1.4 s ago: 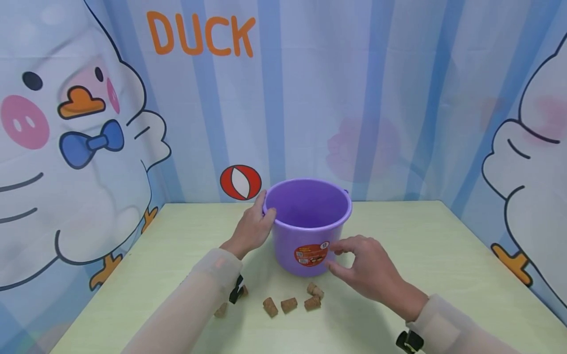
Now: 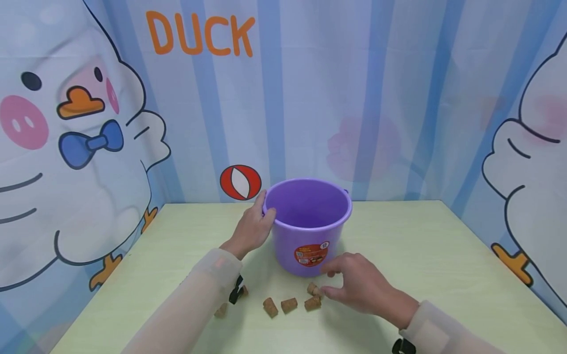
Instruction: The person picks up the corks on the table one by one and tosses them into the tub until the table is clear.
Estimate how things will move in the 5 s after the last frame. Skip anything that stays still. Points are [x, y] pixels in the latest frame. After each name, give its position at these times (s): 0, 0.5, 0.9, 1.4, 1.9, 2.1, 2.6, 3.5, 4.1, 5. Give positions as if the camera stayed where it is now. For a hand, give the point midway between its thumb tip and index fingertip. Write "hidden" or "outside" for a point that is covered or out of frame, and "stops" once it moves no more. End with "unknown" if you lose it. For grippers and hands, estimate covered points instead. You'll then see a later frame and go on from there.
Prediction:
brown cork: [313, 304] [313, 304] [313, 304] [312, 303] [312, 302] [312, 303] [312, 303] [311, 298] [311, 290] [311, 274]
right hand: [317, 274] [313, 280] [312, 288] [313, 295] [311, 295] [311, 295] [311, 296] [308, 293] [307, 285] [307, 271]

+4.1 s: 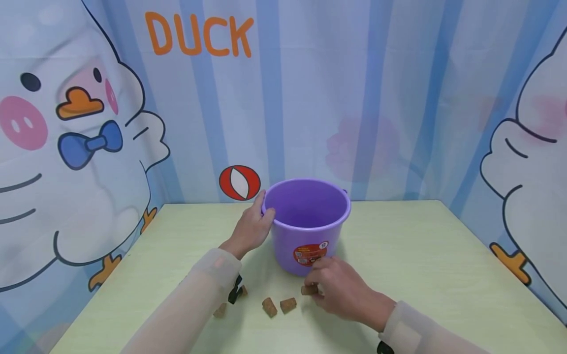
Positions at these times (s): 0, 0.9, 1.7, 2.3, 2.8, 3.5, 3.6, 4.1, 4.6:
brown cork: [309, 289] [309, 274] [310, 260] [312, 251] [313, 245] [316, 235] [317, 234] [318, 225] [318, 218]
right hand: [306, 284] [305, 271] [308, 256] [309, 248] [309, 243] [312, 234] [313, 233] [314, 225] [314, 218]

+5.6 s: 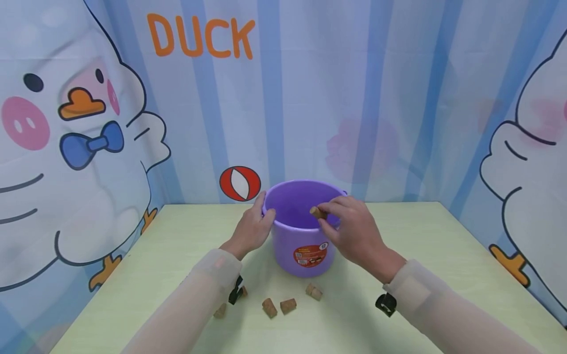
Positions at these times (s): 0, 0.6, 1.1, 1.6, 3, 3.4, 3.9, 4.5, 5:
right hand: [315, 214] [315, 212] [317, 211] [318, 211] [318, 227] [319, 232] [319, 241] [318, 250] [317, 258]

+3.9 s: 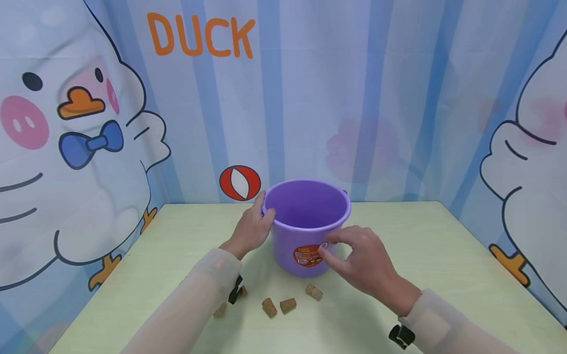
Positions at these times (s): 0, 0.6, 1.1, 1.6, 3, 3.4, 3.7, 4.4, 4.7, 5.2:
right hand: [319, 241] [318, 250] [317, 257] [315, 264] [312, 277] [312, 279] [316, 282] stops

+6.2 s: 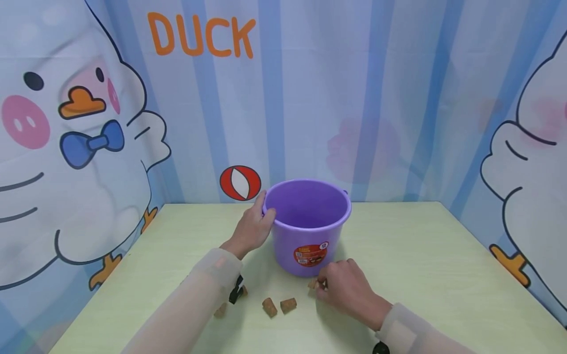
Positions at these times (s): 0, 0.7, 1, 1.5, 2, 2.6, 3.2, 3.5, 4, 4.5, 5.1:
light tan cork: [315, 285] [317, 273] [315, 269] [316, 263] [316, 258] [317, 251] [319, 243] [320, 239] [320, 228] [320, 218] [321, 209]
right hand: [313, 279] [312, 269] [312, 265] [314, 261] [315, 255] [316, 250] [318, 243] [317, 237] [319, 230] [317, 221] [319, 212]

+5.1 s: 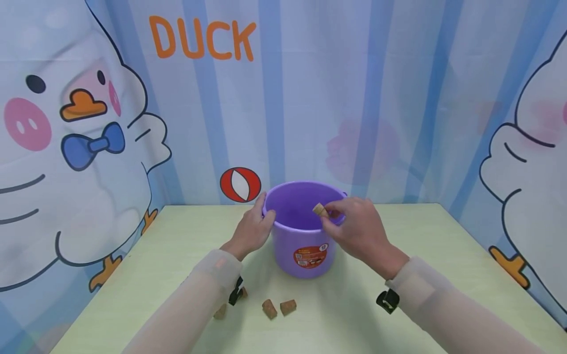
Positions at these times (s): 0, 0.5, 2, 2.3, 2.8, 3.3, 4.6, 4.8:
right hand: [319, 213] [318, 213] [333, 193] [332, 190] [332, 188] [335, 187] [337, 191] [337, 191]

